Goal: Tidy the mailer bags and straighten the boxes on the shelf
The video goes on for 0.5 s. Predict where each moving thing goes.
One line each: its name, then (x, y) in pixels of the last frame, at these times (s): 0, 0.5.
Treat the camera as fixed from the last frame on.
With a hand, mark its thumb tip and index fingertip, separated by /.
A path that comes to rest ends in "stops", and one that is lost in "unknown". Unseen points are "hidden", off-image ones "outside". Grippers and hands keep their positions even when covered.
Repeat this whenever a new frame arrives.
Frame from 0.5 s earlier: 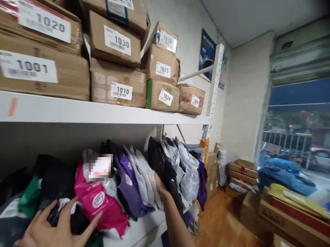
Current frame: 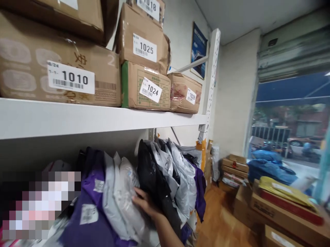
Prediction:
right hand: (132, 197)/(134, 187) (210, 188)/(206, 185)

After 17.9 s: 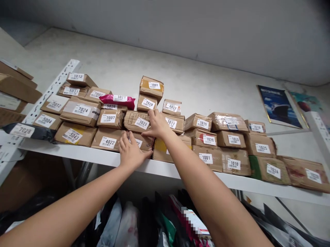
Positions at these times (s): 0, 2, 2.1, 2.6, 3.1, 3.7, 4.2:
cardboard box labeled 1007: (152, 87) hidden (110, 82) (107, 80) stops
cardboard box labeled 1023: (139, 121) (144, 123) (144, 122) (143, 121) (142, 121) (144, 119) (147, 114)
right hand: (143, 134)/(147, 115) (149, 135)/(150, 114) (148, 135)/(150, 114) (149, 135)/(151, 117) (148, 134)/(152, 117) (148, 133)/(154, 116) (150, 128)/(159, 113)

